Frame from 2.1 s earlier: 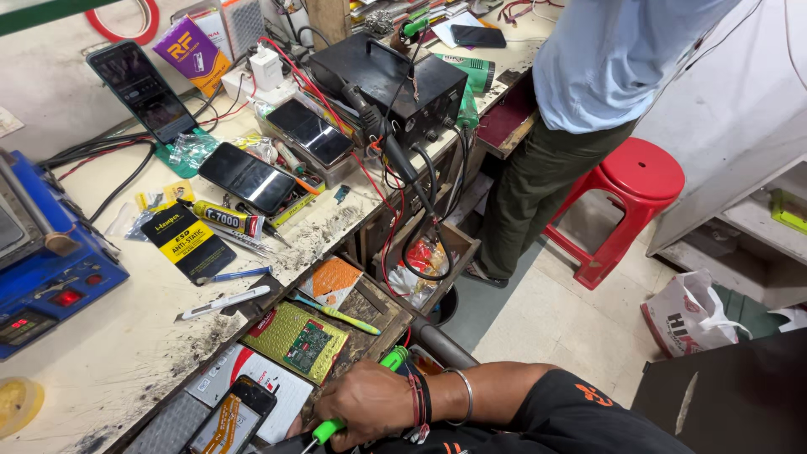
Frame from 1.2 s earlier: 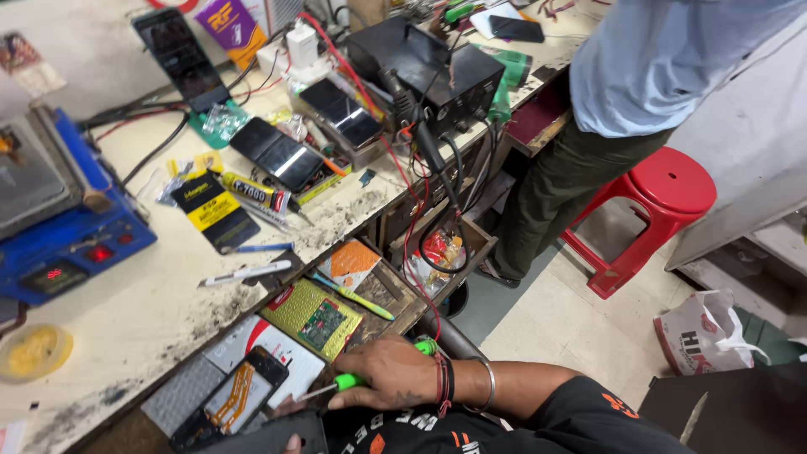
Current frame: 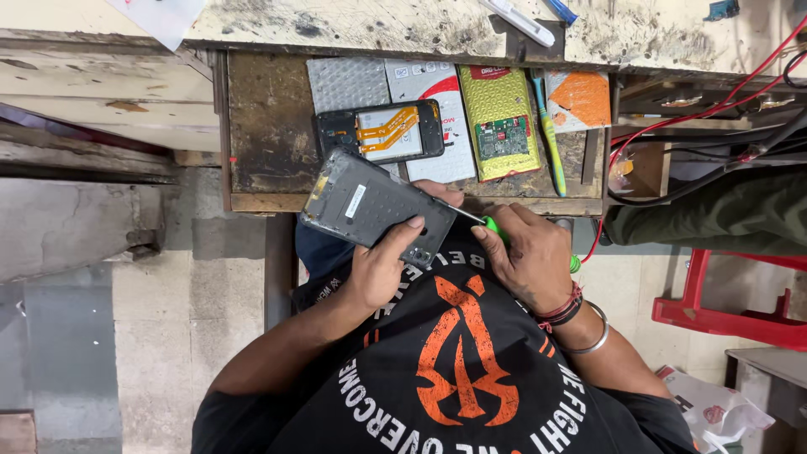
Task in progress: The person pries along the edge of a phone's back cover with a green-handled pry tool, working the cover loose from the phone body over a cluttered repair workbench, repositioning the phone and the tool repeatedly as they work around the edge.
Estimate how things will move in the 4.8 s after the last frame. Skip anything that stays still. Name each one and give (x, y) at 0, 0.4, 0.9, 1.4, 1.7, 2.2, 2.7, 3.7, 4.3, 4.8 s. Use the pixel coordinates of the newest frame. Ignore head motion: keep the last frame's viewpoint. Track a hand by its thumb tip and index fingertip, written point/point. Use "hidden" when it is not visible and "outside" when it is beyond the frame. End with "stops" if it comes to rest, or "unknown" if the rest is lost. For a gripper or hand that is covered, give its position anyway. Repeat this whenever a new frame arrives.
dark grey phone back cover with white label: (378, 209) (388, 210) (390, 209) (392, 209) (391, 210) (405, 211) (420, 224) (428, 227) stops
green-handled pry tool: (509, 235) (505, 231) (503, 229) (504, 228) (511, 222) (507, 228) (504, 234) (502, 226) stops
left hand: (417, 217)/(442, 193) (424, 220)/(445, 190) (426, 218)/(447, 191) (426, 218)/(447, 190) (427, 220)/(446, 181) (435, 217)/(458, 180) (403, 210)/(437, 170) (412, 217)/(440, 174) (409, 214)/(438, 170) (406, 212)/(437, 168)
right hand: (474, 226)/(486, 215) (468, 224)/(478, 209) (467, 221)/(479, 208) (467, 221)/(480, 206) (475, 214)/(490, 202) (473, 226)/(480, 210) (462, 237)/(469, 211) (462, 219)/(473, 201) stops

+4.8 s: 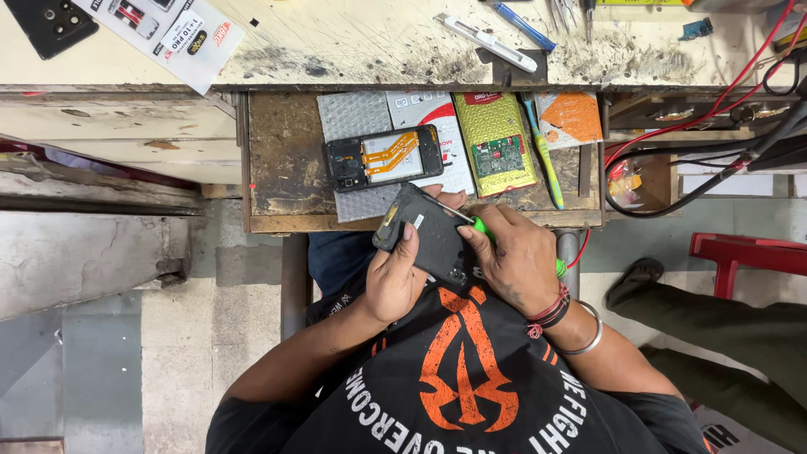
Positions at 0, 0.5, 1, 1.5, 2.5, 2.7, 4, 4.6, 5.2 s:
green-handled pry tool: (497, 235) (496, 235) (524, 211) (500, 234) (498, 231) (499, 227) (496, 239) (496, 241) (502, 246)
left hand: (406, 226)/(435, 186) (404, 224)/(435, 186) (403, 225)/(434, 189) (407, 221)/(429, 181) (402, 214)/(421, 180) (403, 212)/(418, 175) (372, 202)/(407, 171) (366, 198)/(413, 172) (386, 198)/(409, 173)
right hand: (460, 228)/(473, 212) (460, 227)/(472, 211) (492, 204)/(505, 200) (462, 228)/(475, 211) (459, 223)/(475, 214) (464, 217)/(478, 210) (454, 243)/(458, 217) (456, 242)/(462, 218) (460, 247)/(470, 231)

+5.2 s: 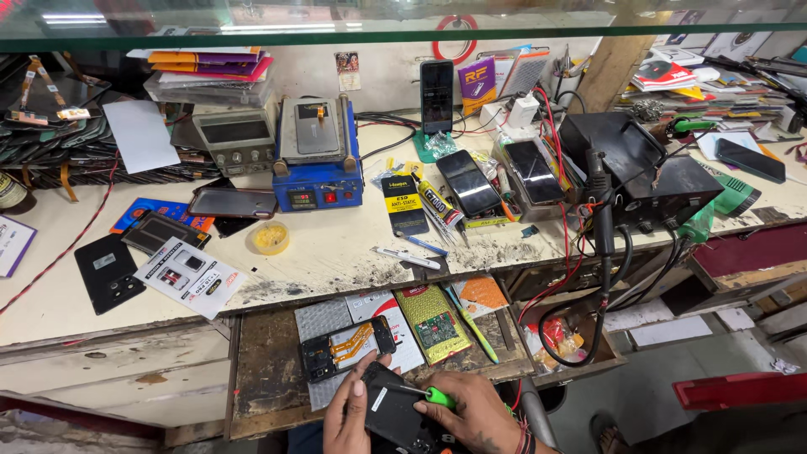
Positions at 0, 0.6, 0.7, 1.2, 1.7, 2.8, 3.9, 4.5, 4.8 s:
dark grey phone back cover with white label: (401, 411) (395, 398) (398, 392) (394, 387) (410, 382) (394, 401) stops
green-handled pry tool: (454, 401) (456, 397) (456, 394) (456, 392) (470, 389) (444, 389) (442, 393) stops
left hand: (352, 380)/(371, 357) (357, 385)/(361, 363) (360, 383)/(360, 366) (351, 379)/(356, 360) (367, 370)/(376, 351) (387, 383)/(395, 350) stops
right hand: (418, 409)/(426, 394) (426, 398)/(439, 392) (429, 395)/(440, 388) (432, 394)/(442, 389) (445, 389)/(455, 384) (415, 395)/(425, 376) (412, 396)/(424, 383) stops

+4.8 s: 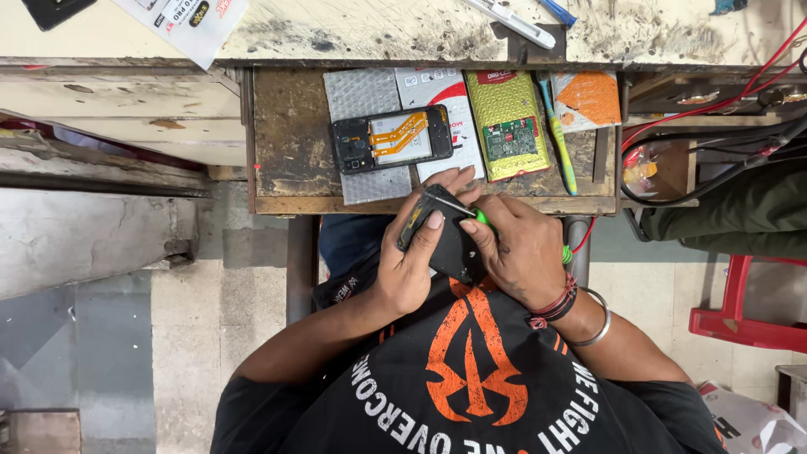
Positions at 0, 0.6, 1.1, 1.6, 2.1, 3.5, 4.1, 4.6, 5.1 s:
left hand: (436, 213)/(456, 172) (435, 214)/(454, 173) (431, 214)/(449, 171) (429, 213)/(445, 170) (427, 213)/(442, 171) (423, 214)/(435, 169) (423, 211)/(436, 167) unknown
right hand: (461, 221)/(476, 202) (463, 218)/(477, 197) (460, 215)/(478, 201) (463, 215)/(476, 199) (461, 217)/(476, 202) (472, 203)/(484, 193) (464, 215)/(477, 198) stops

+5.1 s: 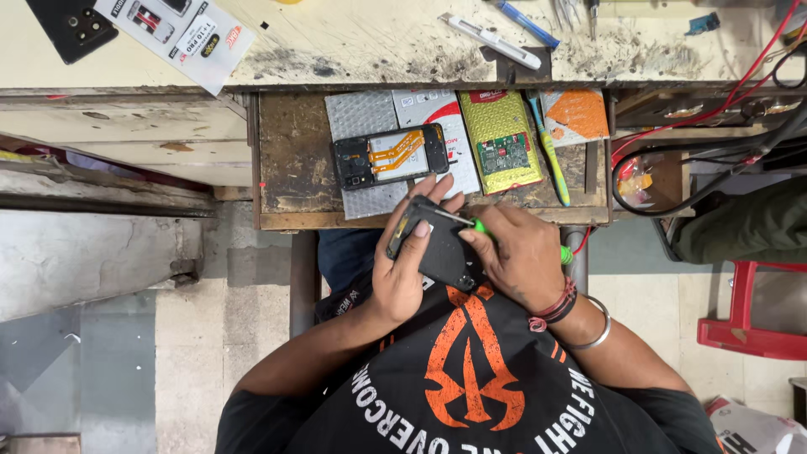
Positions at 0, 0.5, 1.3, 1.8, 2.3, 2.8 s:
left hand: (421, 224)/(430, 179) (426, 224)/(436, 180) (428, 225)/(437, 180) (422, 224)/(431, 178) (423, 222)/(430, 178) (423, 206)/(443, 186)

